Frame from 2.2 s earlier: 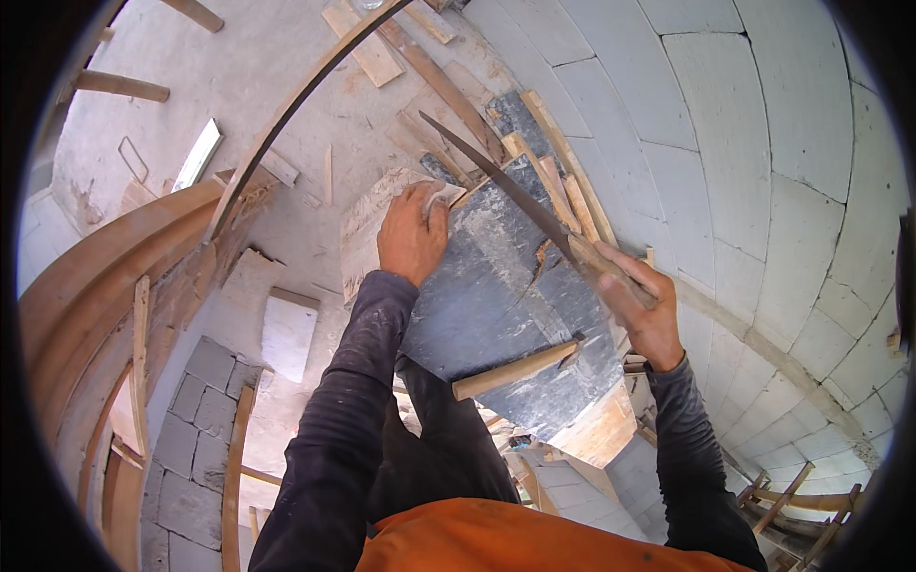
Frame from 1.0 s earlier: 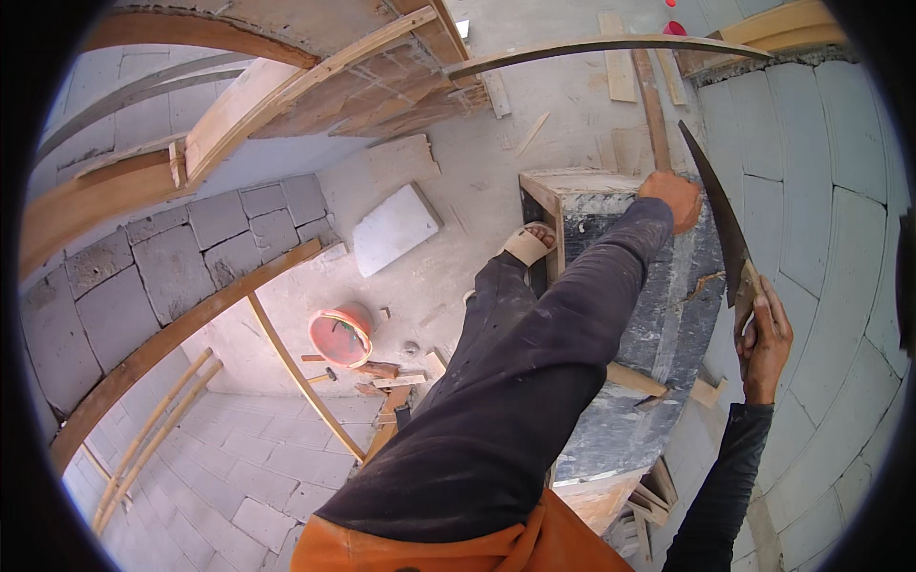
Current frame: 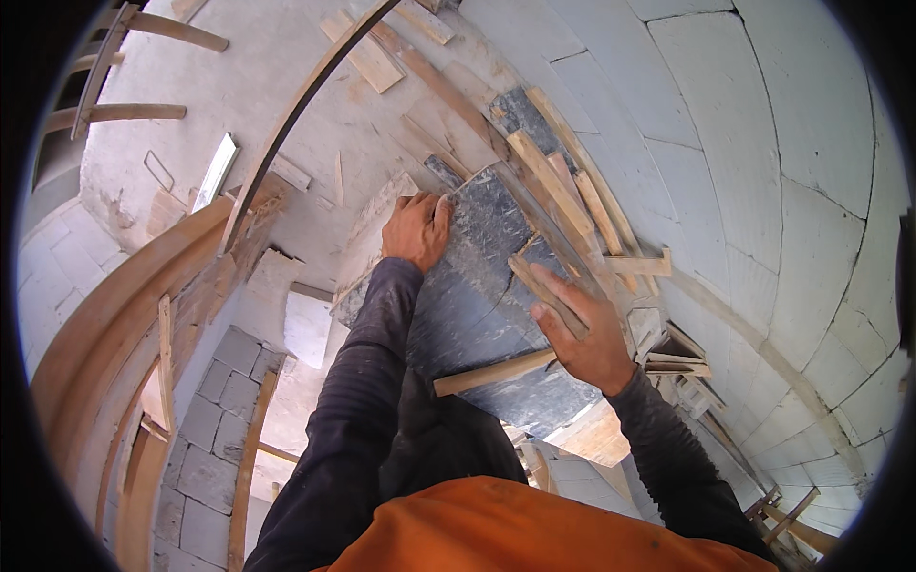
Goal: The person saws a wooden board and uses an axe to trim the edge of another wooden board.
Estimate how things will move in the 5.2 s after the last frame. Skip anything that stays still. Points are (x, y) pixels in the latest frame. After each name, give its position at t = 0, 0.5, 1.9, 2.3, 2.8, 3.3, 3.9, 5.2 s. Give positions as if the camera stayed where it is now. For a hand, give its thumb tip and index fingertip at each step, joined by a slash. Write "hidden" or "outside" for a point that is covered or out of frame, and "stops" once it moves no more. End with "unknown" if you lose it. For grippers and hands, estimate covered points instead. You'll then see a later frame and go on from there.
hand saw with wooden handle: (512, 263) (481, 227) (460, 205) (513, 286) (465, 210) (455, 197) (521, 284) (546, 310)
small dark wooden board strip: (442, 176) (442, 167) (430, 184) (433, 187) (429, 183) stops
right hand: (538, 312)/(538, 269) (514, 292)/(515, 249) (503, 254)/(506, 220) (537, 377)/(541, 309) (493, 257)/(498, 220) (487, 234)/(493, 208) (556, 330)/(556, 289) (588, 371)/(585, 325)

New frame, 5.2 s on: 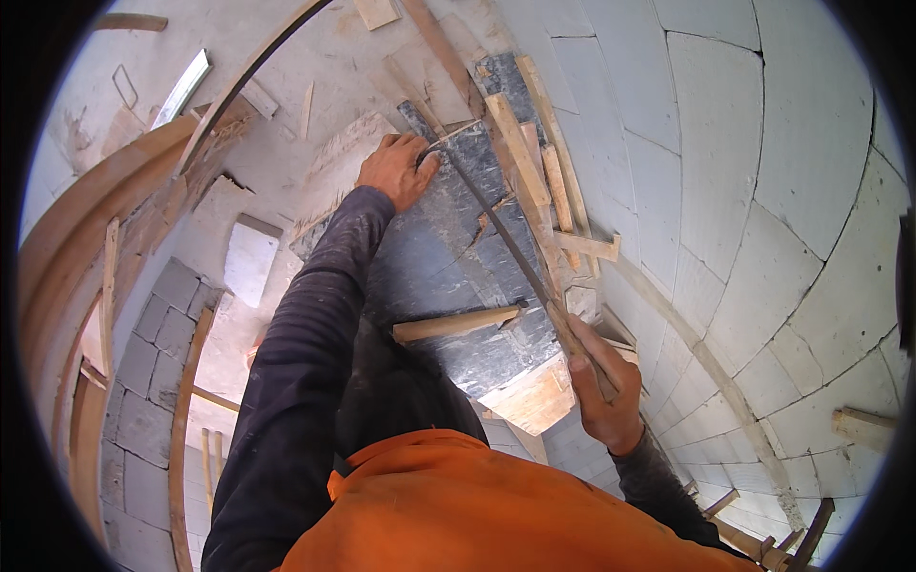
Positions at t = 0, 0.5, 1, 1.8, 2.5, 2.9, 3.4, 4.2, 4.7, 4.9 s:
hand saw with wooden handle: (527, 272) (528, 274) (522, 275) (483, 204) (510, 251) (532, 294) (490, 195) (595, 432) (534, 492) (523, 489)
small dark wooden board strip: (417, 123) (416, 124) (420, 126) (421, 128) (426, 124) (424, 124) (433, 122) (275, 123) hidden hidden
left hand: (434, 159)/(426, 146) (436, 157)/(426, 145) (437, 159)/(427, 148) (436, 157)/(424, 145) (440, 157)/(428, 145) (432, 156)/(422, 143) (436, 159)/(426, 146) (283, 143)/(278, 137) (117, 211)/(113, 162) (113, 201)/(118, 154)
right hand: (560, 337)/(561, 293) (564, 334)/(559, 296) (557, 319)/(550, 284) (512, 254)/(508, 224) (532, 297)/(528, 260) (558, 345)/(555, 305) (502, 237)/(513, 197) (580, 476)/(608, 449) (512, 520)/(547, 501) (509, 516)/(546, 494)

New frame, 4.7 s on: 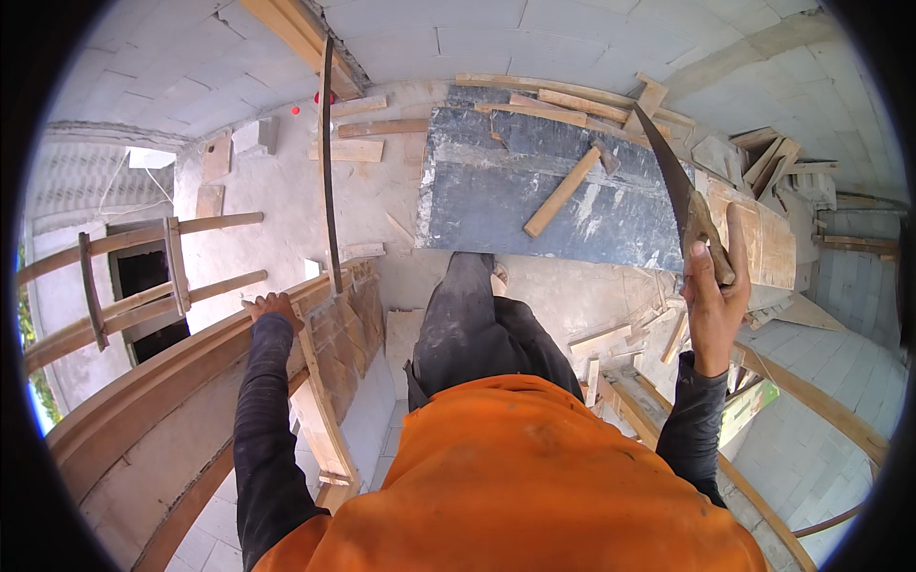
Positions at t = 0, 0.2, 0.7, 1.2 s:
hand saw with wooden handle: (684, 200) (659, 198) (633, 188) (503, 127)
left hand: (297, 319)/(280, 299) (293, 321)/(282, 298) (309, 294)/(297, 283) (424, 116)/(431, 103)
right hand: (698, 242)/(726, 208) (677, 232)/(703, 194) (634, 241)/(664, 204) (492, 165)/(521, 163)

